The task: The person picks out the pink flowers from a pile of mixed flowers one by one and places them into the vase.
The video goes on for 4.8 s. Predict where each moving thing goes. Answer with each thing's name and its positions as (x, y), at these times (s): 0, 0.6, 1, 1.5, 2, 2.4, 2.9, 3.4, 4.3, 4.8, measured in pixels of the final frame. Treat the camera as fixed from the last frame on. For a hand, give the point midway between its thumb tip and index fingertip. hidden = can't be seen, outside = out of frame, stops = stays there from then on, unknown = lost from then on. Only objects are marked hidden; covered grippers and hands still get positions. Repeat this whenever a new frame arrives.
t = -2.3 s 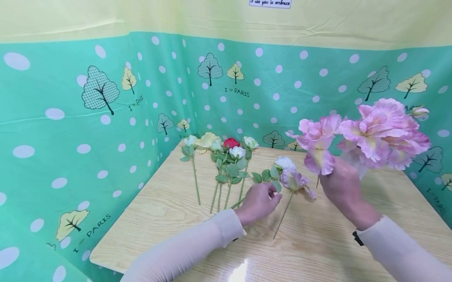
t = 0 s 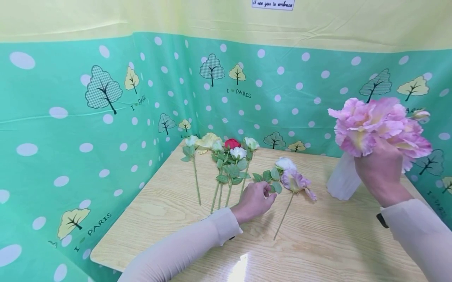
pink artificial flower: (363, 127) (357, 132) stops
pink artificial flower: (296, 186) (296, 186) (296, 186) (296, 186) (296, 186) (296, 186) (296, 186) (296, 186) (295, 185) (305, 191)
left hand: (272, 196) (273, 196) (273, 196) (272, 197) (273, 199) (274, 199) (276, 201) (280, 211) (277, 221) (276, 221)
right hand: (360, 136) (363, 149) (364, 154) (357, 156) (337, 169) (327, 179) (320, 192) (315, 204) stops

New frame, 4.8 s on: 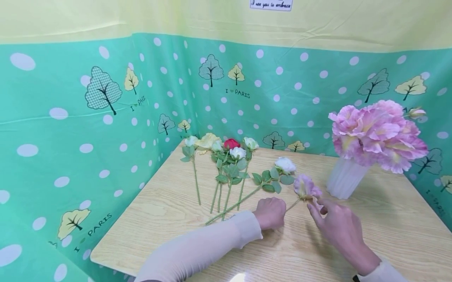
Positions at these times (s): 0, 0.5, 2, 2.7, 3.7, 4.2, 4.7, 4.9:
pink artificial flower: (304, 190) (305, 190) (310, 158) (313, 159) (339, 160) (355, 146) (368, 135) (374, 132)
left hand: (275, 221) (274, 222) (287, 201) (287, 200) (277, 195) (275, 194) stops
right hand: (312, 205) (311, 206) (302, 191) (299, 181) (332, 178) (352, 166) (363, 135) (369, 128)

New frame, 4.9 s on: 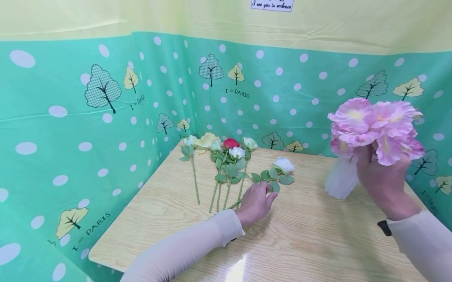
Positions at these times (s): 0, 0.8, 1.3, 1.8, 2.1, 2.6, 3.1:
right hand: (368, 129) (375, 119) (369, 127) (363, 132) (362, 136) (361, 145) (350, 158)

